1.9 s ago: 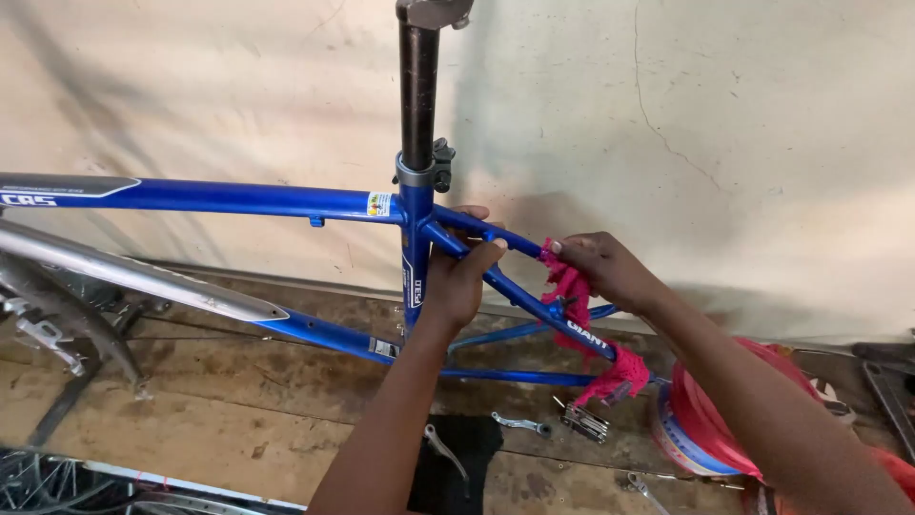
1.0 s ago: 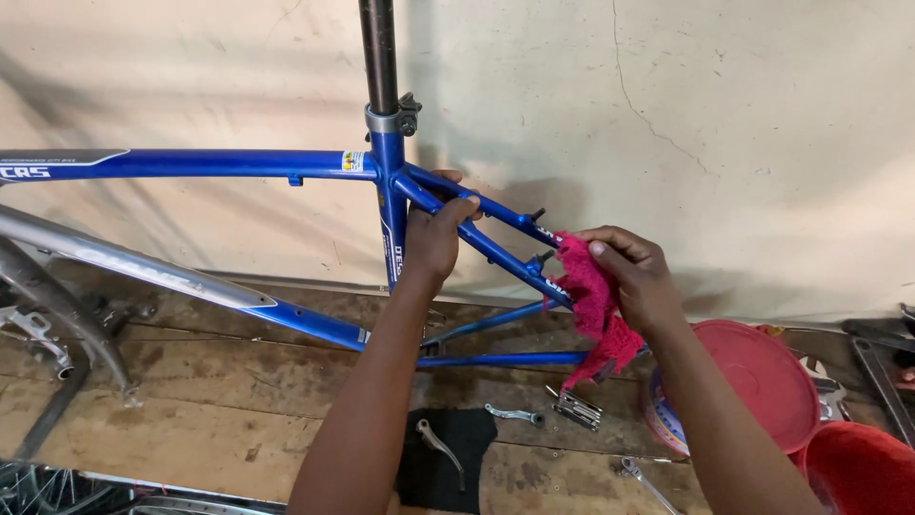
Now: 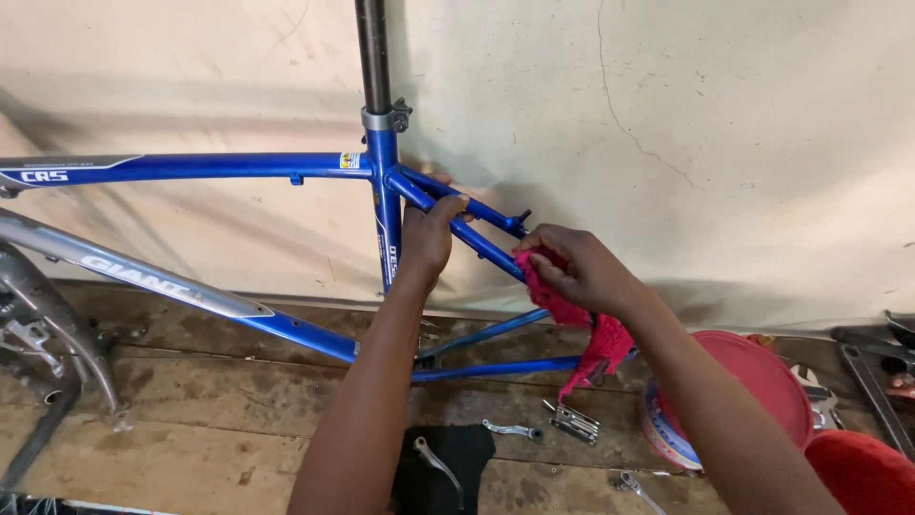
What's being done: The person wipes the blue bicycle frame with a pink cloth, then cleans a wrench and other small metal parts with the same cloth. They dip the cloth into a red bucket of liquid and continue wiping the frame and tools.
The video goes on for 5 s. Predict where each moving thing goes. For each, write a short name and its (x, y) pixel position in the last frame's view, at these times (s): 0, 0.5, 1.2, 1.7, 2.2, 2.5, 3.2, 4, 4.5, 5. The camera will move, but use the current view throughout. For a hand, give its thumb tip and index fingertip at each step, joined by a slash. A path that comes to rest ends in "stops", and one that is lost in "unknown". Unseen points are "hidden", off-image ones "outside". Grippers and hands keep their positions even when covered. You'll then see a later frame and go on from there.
pink cloth: (579, 315) (576, 314) (568, 308) (567, 310) (563, 314) (557, 303) (540, 300) (652, 322) (492, 333) (576, 353)
left hand: (467, 199)/(452, 180) (466, 197)/(452, 181) (466, 195)/(451, 178) (465, 196)/(452, 179) (465, 196)/(450, 177) (465, 196)/(449, 179) (464, 197)/(448, 179) (454, 200)/(448, 194) (432, 292)/(445, 306) (545, 330)/(556, 349)
right hand: (531, 254)/(519, 250) (522, 245)/(519, 244) (524, 242)/(510, 238) (526, 244)/(506, 238) (535, 247)/(512, 239) (555, 265)/(537, 238) (544, 284)/(540, 269) (682, 335)/(697, 315) (468, 382)/(461, 369) (662, 349)/(656, 344)

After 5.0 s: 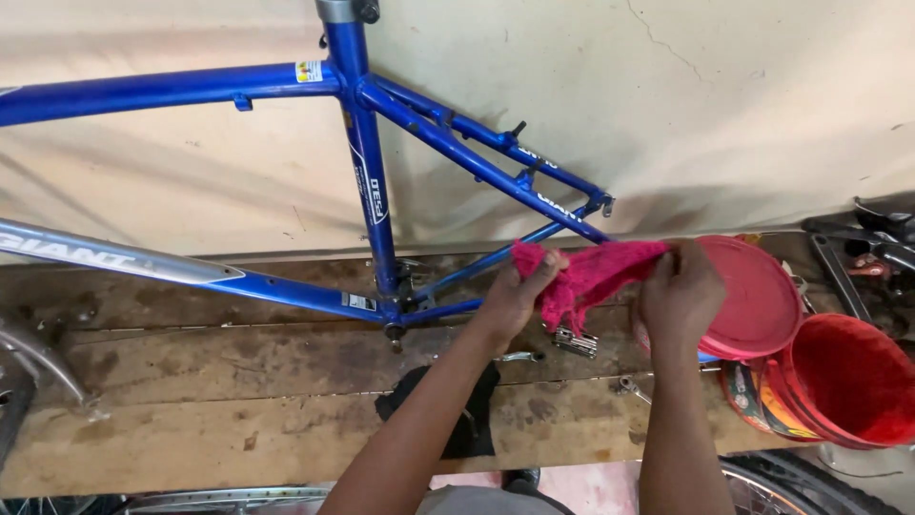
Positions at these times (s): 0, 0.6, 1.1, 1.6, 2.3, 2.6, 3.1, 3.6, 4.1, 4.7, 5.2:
pink cloth: (586, 275) (624, 291) (562, 339) (522, 348) (547, 349) (571, 347) (583, 365) (513, 338) (530, 347) (520, 360) (511, 372)
silver metal brake arm: (519, 356) (519, 356) (519, 356) (519, 356) (519, 356) (525, 357) (499, 351) (491, 349) (479, 348) (471, 349) (463, 386)
left hand: (558, 255)/(568, 273) (575, 318)/(586, 317) (534, 310)/(551, 323) (510, 361)/(533, 365) (467, 381)/(459, 359) (510, 369)/(512, 347) (490, 350)/(495, 350) (500, 349)/(522, 347) (468, 349)/(471, 325) (463, 345)/(463, 321) (462, 358)/(470, 367)
right hand: (670, 259)/(664, 255) (667, 268)/(659, 259) (587, 361)/(578, 353) (534, 317)/(531, 350) (600, 322)/(569, 329) (593, 334)/(605, 338) (600, 351)/(604, 342) (514, 319)/(504, 326) (566, 308)/(531, 316) (550, 326)/(521, 335) (578, 317)/(551, 358)

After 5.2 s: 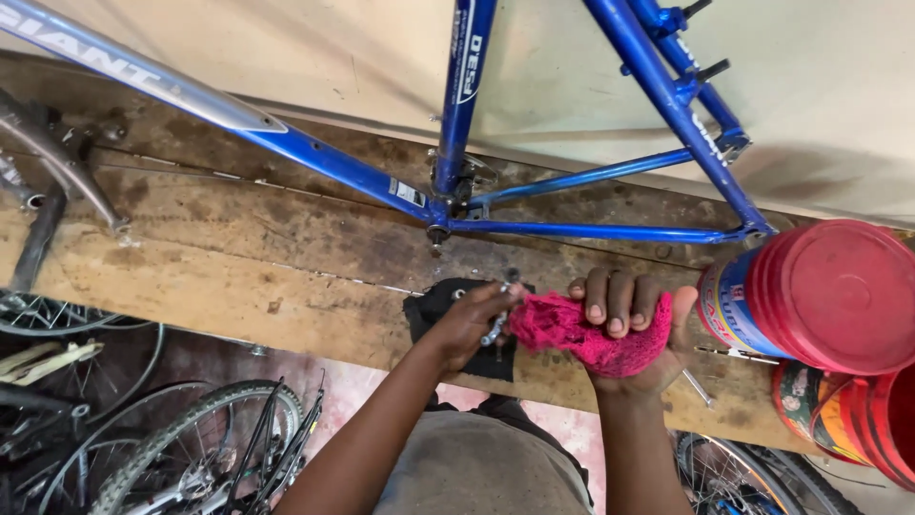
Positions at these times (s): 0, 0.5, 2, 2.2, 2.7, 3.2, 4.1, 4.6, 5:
pink cloth: (586, 332) (581, 340) (544, 328) (548, 330) (543, 334) (536, 351) (524, 346) (537, 341) (544, 343)
silver metal brake arm: (500, 312) (511, 315) (518, 284) (516, 285) (508, 283) (513, 297) (504, 286) stops
left hand: (517, 290)/(521, 300) (534, 310)/(532, 310) (516, 282)/(537, 264) (509, 287)/(536, 264) (538, 302)/(540, 287) (550, 320)/(543, 305) (531, 295)/(527, 302) (557, 308)/(547, 305) (541, 304)/(536, 304)
right hand: (695, 293)/(644, 333) (702, 306)/(667, 353) (576, 289)/(575, 266) (616, 284)/(590, 259) (569, 321)/(569, 279) (548, 325)/(553, 294) (536, 320)/(547, 317) (574, 307)/(580, 309) (541, 307)/(553, 305)

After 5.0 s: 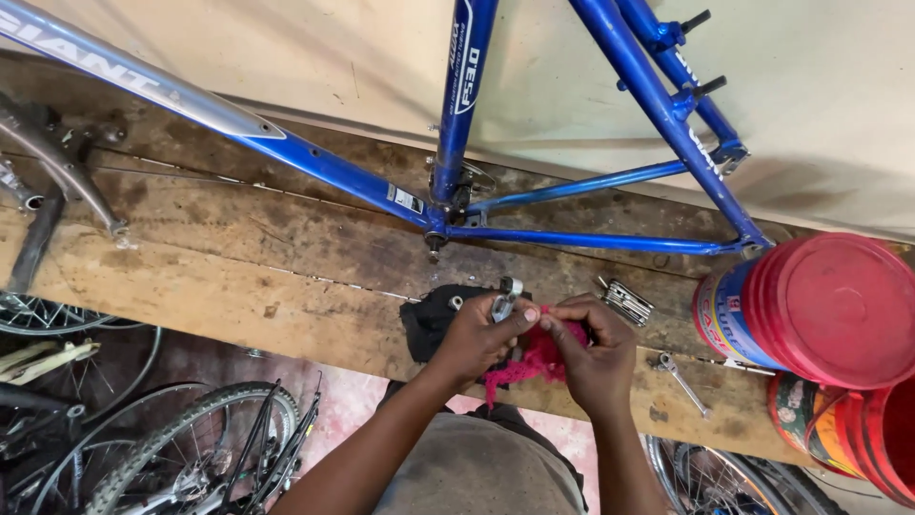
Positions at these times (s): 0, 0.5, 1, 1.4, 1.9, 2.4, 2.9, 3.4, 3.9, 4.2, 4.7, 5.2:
pink cloth: (540, 353) (541, 358) (562, 343) (558, 351) (547, 376) (544, 357) (544, 363) (529, 350) (523, 359) (529, 371) (524, 360) (541, 363)
silver metal brake arm: (505, 302) (510, 306) (516, 329) (518, 331) (539, 326) (531, 324) (541, 313) (524, 303) (526, 314) (530, 313) (525, 312) (538, 308)
left hand: (537, 314)/(533, 314) (533, 318)/(513, 333) (510, 297)/(541, 336) (518, 304)/(535, 342) (533, 312)/(546, 347) (529, 302)/(528, 351) (531, 302)/(531, 339) (514, 298)/(521, 336) (516, 306)/(522, 346) (519, 305)/(521, 349) (519, 301)/(527, 346) (531, 307)/(524, 332)
right hand: (537, 318)/(550, 315) (549, 325)/(546, 325) (539, 314)/(546, 317) (539, 328)/(539, 321) (552, 320)/(556, 324) (551, 329)/(555, 317) (550, 314)/(549, 321) (523, 328)/(532, 305) (539, 314)/(538, 321) (540, 313)/(547, 303) (535, 319)/(536, 311) (551, 313)/(548, 310)

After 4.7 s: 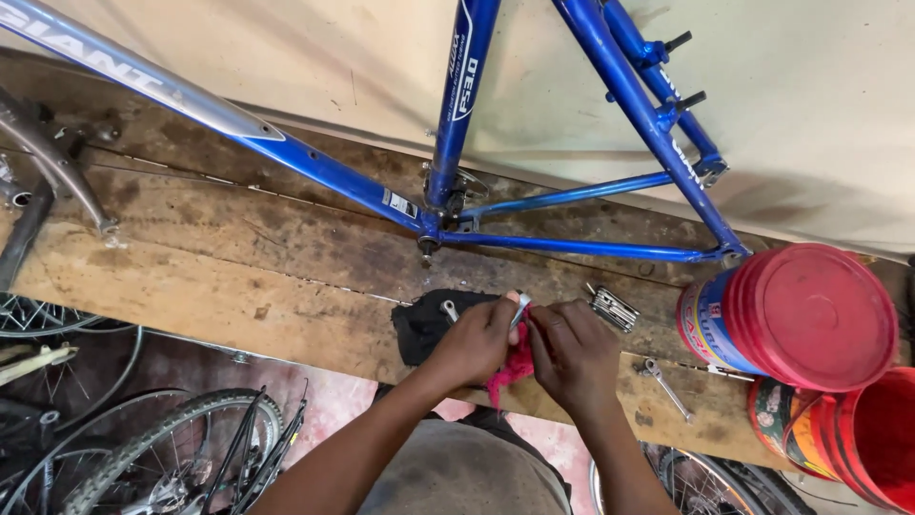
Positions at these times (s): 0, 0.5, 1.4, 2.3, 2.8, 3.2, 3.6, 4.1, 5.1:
pink cloth: (516, 360) (532, 365) (542, 352) (520, 381) (539, 364) (539, 367) (524, 373) (560, 338) (569, 307)
silver metal brake arm: (518, 313) (530, 309) (538, 314) (524, 322) (530, 315) (538, 315) (531, 325) (547, 305) (575, 327)
left hand: (512, 302)/(518, 346) (524, 307)/(516, 333) (533, 311)/(522, 355) (523, 308)/(527, 354) (523, 324)/(524, 352) (537, 320)/(523, 352) (532, 298)/(525, 354) (552, 321)/(532, 317) (578, 349)/(555, 312)
right hand: (527, 321)/(528, 312) (542, 316)/(539, 313) (547, 328)/(553, 329) (534, 327)/(537, 320) (546, 321)/(552, 319) (555, 327)/(556, 326) (550, 332)/(550, 316) (573, 297)/(556, 308) (583, 322)/(587, 308)

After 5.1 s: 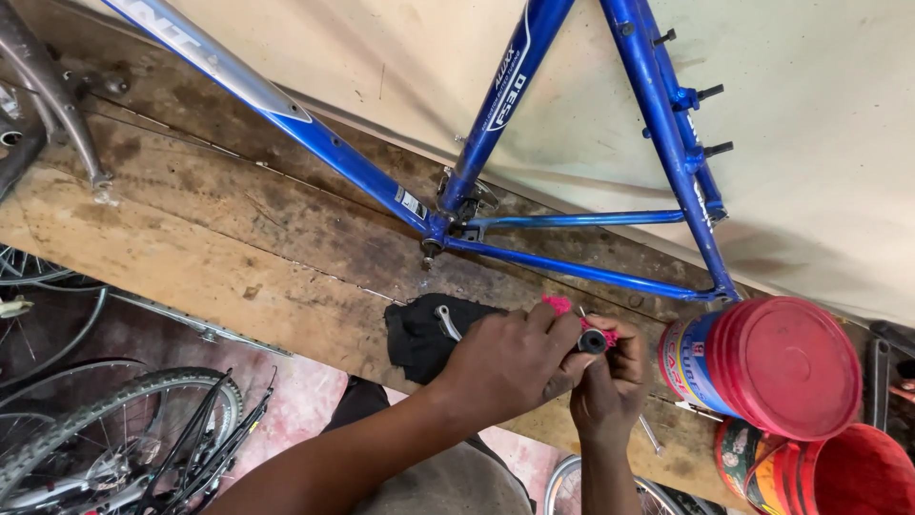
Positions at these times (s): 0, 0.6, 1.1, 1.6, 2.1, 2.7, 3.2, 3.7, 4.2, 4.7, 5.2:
pink cloth: (578, 323) (548, 349) (534, 354) (526, 364) (548, 368) (592, 352) (560, 363) (562, 365) (580, 355) (549, 359) (521, 367)
silver metal brake arm: (586, 343) (536, 292) (514, 289) (520, 292) (525, 286) (549, 335) (548, 332) (518, 331) (534, 331) (532, 334) (478, 295)
left hand: (588, 365)/(567, 327) (540, 301)/(534, 323) (543, 303)/(541, 308) (548, 303)/(538, 315) (533, 308)/(545, 316) (562, 363)/(593, 386) (546, 311)/(558, 342) (521, 301)/(542, 344) (527, 290)/(557, 344) (532, 301)/(533, 359) (488, 291)/(481, 296)
right hand: (590, 340)/(595, 327) (596, 333)/(589, 326) (567, 338)/(570, 320) (567, 342)/(581, 302) (602, 331)/(601, 327) (587, 369)/(586, 322) (571, 339)/(594, 330) (596, 320)/(596, 322) (592, 330)/(605, 320) (552, 325)/(548, 312) (563, 345)/(559, 326)

